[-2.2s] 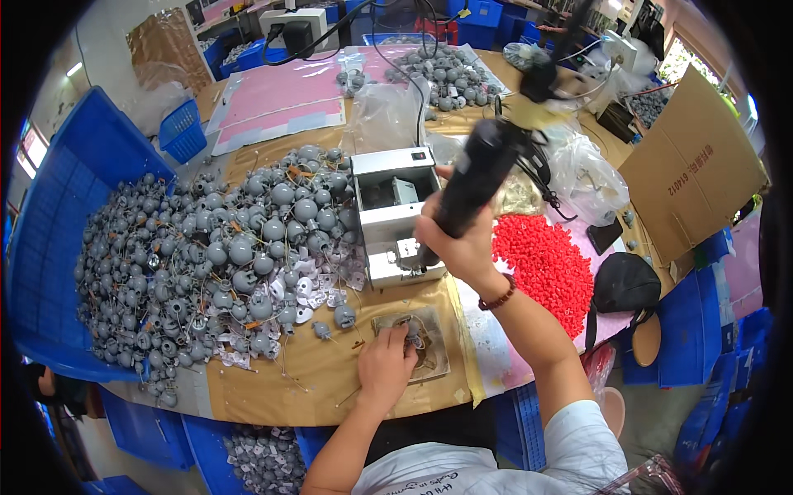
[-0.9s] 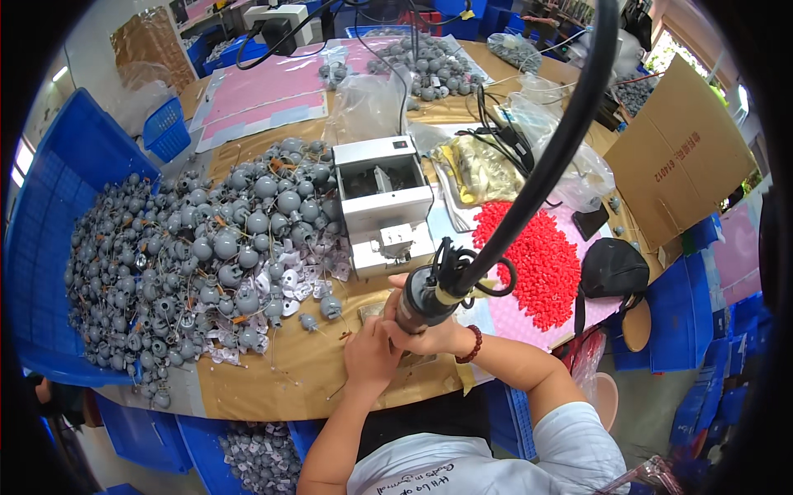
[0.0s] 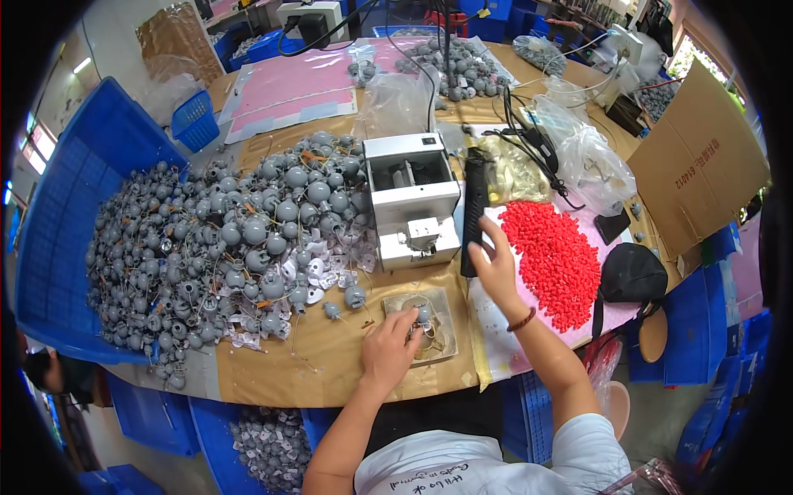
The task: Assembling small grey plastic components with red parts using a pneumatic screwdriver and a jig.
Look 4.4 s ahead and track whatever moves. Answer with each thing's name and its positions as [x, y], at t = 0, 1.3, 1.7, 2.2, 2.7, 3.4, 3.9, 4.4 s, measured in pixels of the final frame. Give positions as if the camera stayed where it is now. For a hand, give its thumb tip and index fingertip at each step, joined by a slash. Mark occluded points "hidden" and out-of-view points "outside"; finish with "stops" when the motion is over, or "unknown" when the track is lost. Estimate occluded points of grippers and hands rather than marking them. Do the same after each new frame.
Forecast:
grey plastic ball component with wires: [354, 296] [354, 296] [354, 296] [354, 296] [356, 287] [384, 360] [398, 353] [396, 334]
small white plastic plate: hidden hidden [329, 291] [420, 324] stops
left hand: [417, 332]/[412, 313] [336, 287]/[342, 276] [334, 305]/[333, 296] [417, 332]/[416, 320] [363, 301]/[366, 291] [398, 352]/[398, 348] [410, 360]/[406, 345] [402, 350]/[404, 326]
right hand: [463, 251]/[471, 233] [521, 256]/[519, 253] [524, 255]/[522, 252] [437, 326]/[438, 320] [423, 336]/[416, 323] [422, 332]/[411, 319] [427, 336]/[425, 328] [434, 348]/[421, 332]

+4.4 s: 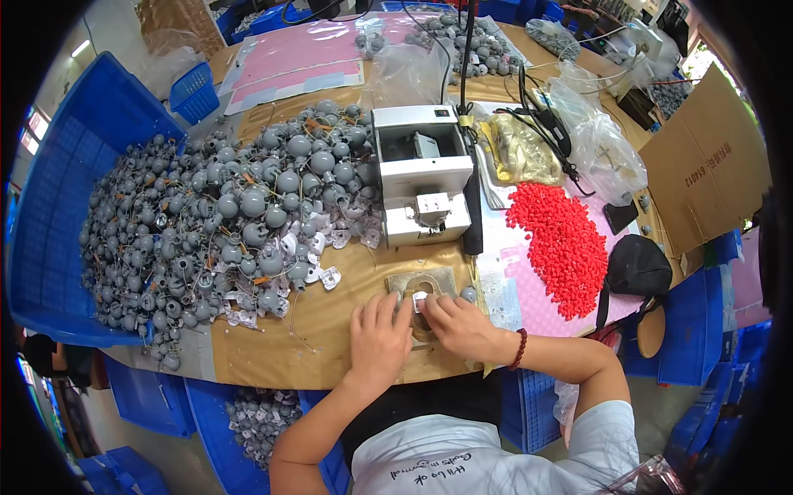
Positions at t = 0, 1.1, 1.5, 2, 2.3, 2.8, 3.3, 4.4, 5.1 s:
black powered screwdriver: [471, 193] [471, 193] [471, 193] [476, 189] [534, 175] [443, 169] [463, 234] [485, 217] [473, 195]
grey plastic ball component with wires: [401, 316] [422, 299] [422, 293] [429, 297] [423, 296] [423, 296] hidden [422, 299] [429, 299]
left hand: [406, 331]/[410, 307] [412, 326]/[418, 307] [417, 319]/[419, 297] [422, 311]/[422, 289] [421, 311]/[421, 290] [421, 311]/[421, 290] [421, 309]/[417, 296] [420, 309]/[415, 289] [421, 314]/[420, 297]
right hand: [439, 330]/[426, 313] [434, 302]/[433, 289] [424, 301]/[433, 282] [465, 200]/[476, 182] [475, 195]/[511, 143] [411, 204]/[419, 165] [413, 280]/[423, 216] [440, 249]/[451, 212] [428, 275]/[428, 272]

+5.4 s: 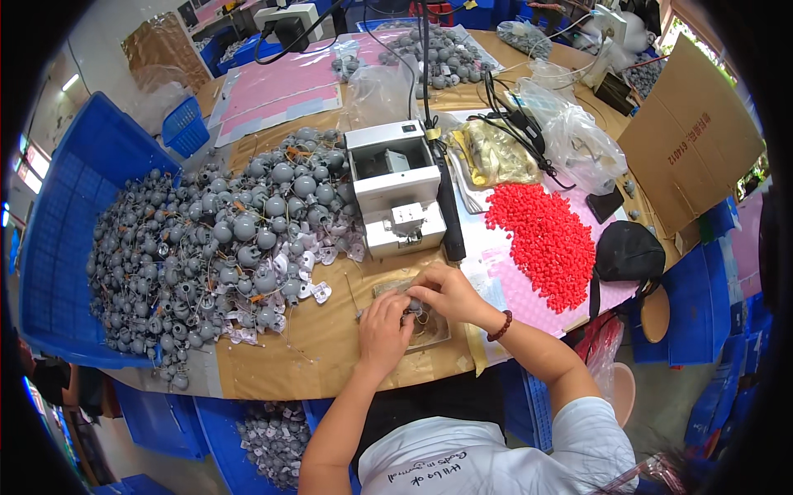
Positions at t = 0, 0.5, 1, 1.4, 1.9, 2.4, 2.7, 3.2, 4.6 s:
grey plastic ball component with wires: [413, 306] [404, 322] hidden hidden hidden hidden hidden hidden hidden
grey plastic ball component with wires: hidden hidden hidden hidden hidden hidden [229, 300] [366, 324] [400, 344]
small white plastic plate: [321, 292] [321, 292] [321, 292] [357, 318] [412, 316] [408, 307] [406, 307] [402, 313] [406, 307]
left hand: [409, 318]/[405, 301] [392, 341]/[394, 324] [323, 330]/[323, 313] [352, 331]/[354, 317] [404, 323]/[406, 309] [327, 317]/[324, 303] [249, 303]/[247, 294] [376, 319]/[373, 314] [406, 346]/[402, 324]
right hand: [411, 289]/[415, 284] [429, 263]/[425, 263] [511, 236]/[510, 235] [485, 255]/[486, 251] [437, 296]/[440, 291] [417, 320]/[416, 313] [417, 319]/[411, 309] [411, 321]/[399, 296] [423, 321]/[413, 310]

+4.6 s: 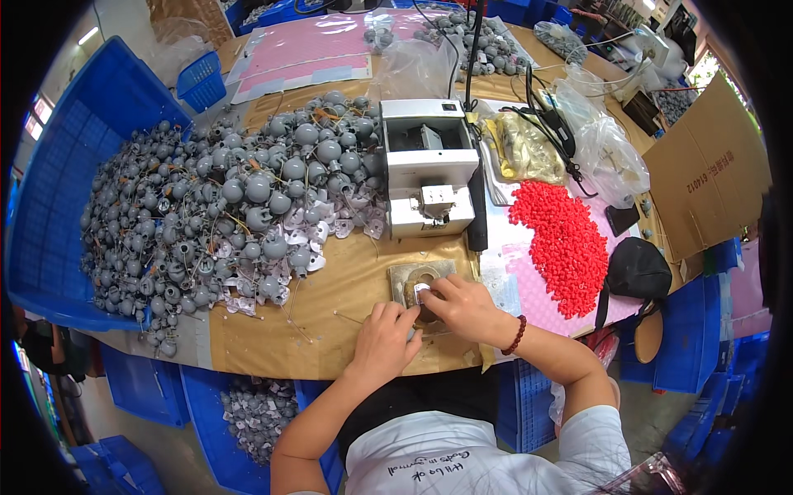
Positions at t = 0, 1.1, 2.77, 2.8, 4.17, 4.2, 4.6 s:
black powered screwdriver: [476, 192] [476, 192] [476, 192] [476, 192] [467, 213] [469, 216] [468, 232]
grey plastic ball component with wires: [410, 332] [413, 308] [428, 294] stops
left hand: [416, 335]/[415, 311] [415, 319]/[420, 298] [422, 304]/[422, 280] [422, 304]/[422, 280] [423, 302]/[420, 284] [422, 302]/[419, 285] [421, 302]/[416, 291]
right hand: [437, 311]/[427, 298] [470, 297]/[457, 276] [451, 252]/[454, 223] [462, 234]/[469, 206] [422, 251]/[436, 187] [421, 255]/[436, 190] [416, 272]/[428, 208]

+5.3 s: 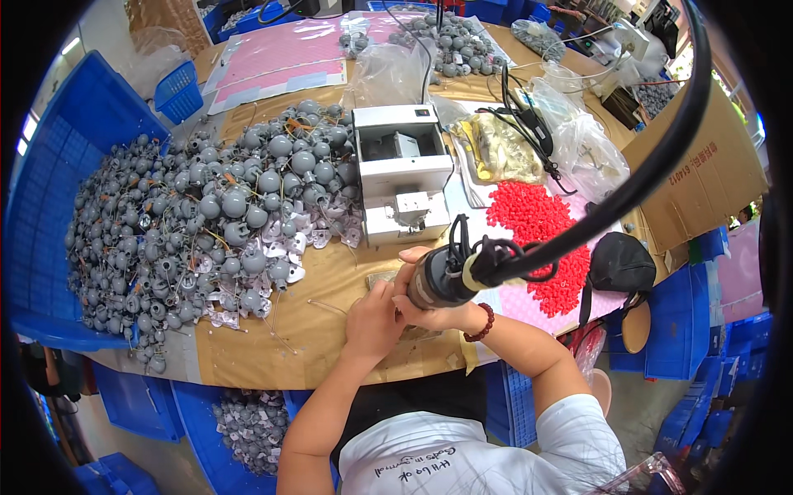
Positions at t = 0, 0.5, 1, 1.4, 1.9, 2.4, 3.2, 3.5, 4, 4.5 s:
black powered screwdriver: [440, 280] [479, 186] [454, 194] stops
small white plastic plate: hidden hidden hidden hidden hidden [351, 258] [407, 314] [399, 297] stops
left hand: [404, 308]/[396, 295] [403, 307]/[398, 284] [403, 312]/[401, 294] [394, 327]/[394, 308] [319, 331]/[318, 315] [347, 269]/[346, 252] [403, 324]/[400, 313] [400, 311]/[395, 295] [400, 312]/[397, 288] [252, 221]/[242, 192]
right hand: [394, 301]/[396, 252] [454, 202]/[464, 183] [412, 286]/[409, 279] [413, 261]/[407, 262] [495, 229]/[493, 224] [496, 227]/[496, 225] [440, 290]/[442, 281] [406, 310]/[409, 303] [415, 302]/[418, 295] [410, 314]/[405, 304]

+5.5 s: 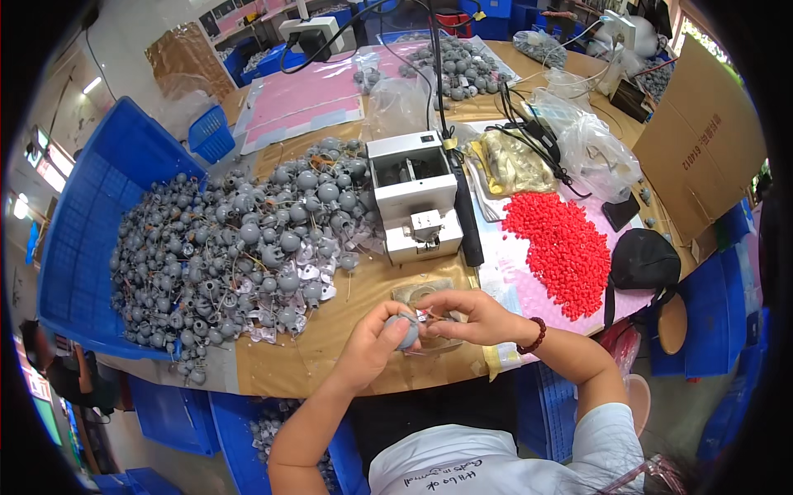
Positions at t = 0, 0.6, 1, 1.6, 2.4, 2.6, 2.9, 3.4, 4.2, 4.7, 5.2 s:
black powered screwdriver: [466, 208] [466, 208] [466, 208] [466, 208] [466, 208] [466, 208] [466, 208] [466, 208] [466, 208] [501, 181] [418, 166]
grey plastic ball component with wires: [403, 330] [410, 333] [412, 331] [409, 322] [435, 304] [430, 301] [428, 299] [426, 309] stops
left hand: [397, 321]/[406, 317] [420, 339]/[405, 321] [420, 336]/[410, 317] [415, 335]/[415, 312] [420, 335]/[419, 315] [420, 335]/[419, 315] [419, 335]/[421, 315] [421, 333]/[422, 317] [424, 320]/[421, 301] stops
right hand: [432, 332]/[417, 305] [438, 327]/[427, 316] [441, 326]/[432, 317] [441, 328]/[434, 318] [454, 305]/[442, 288] [447, 301]/[437, 283] [439, 302]/[434, 295] [431, 312]/[426, 299] [448, 266]/[447, 240] [467, 203]/[489, 169] [394, 190]/[404, 164]

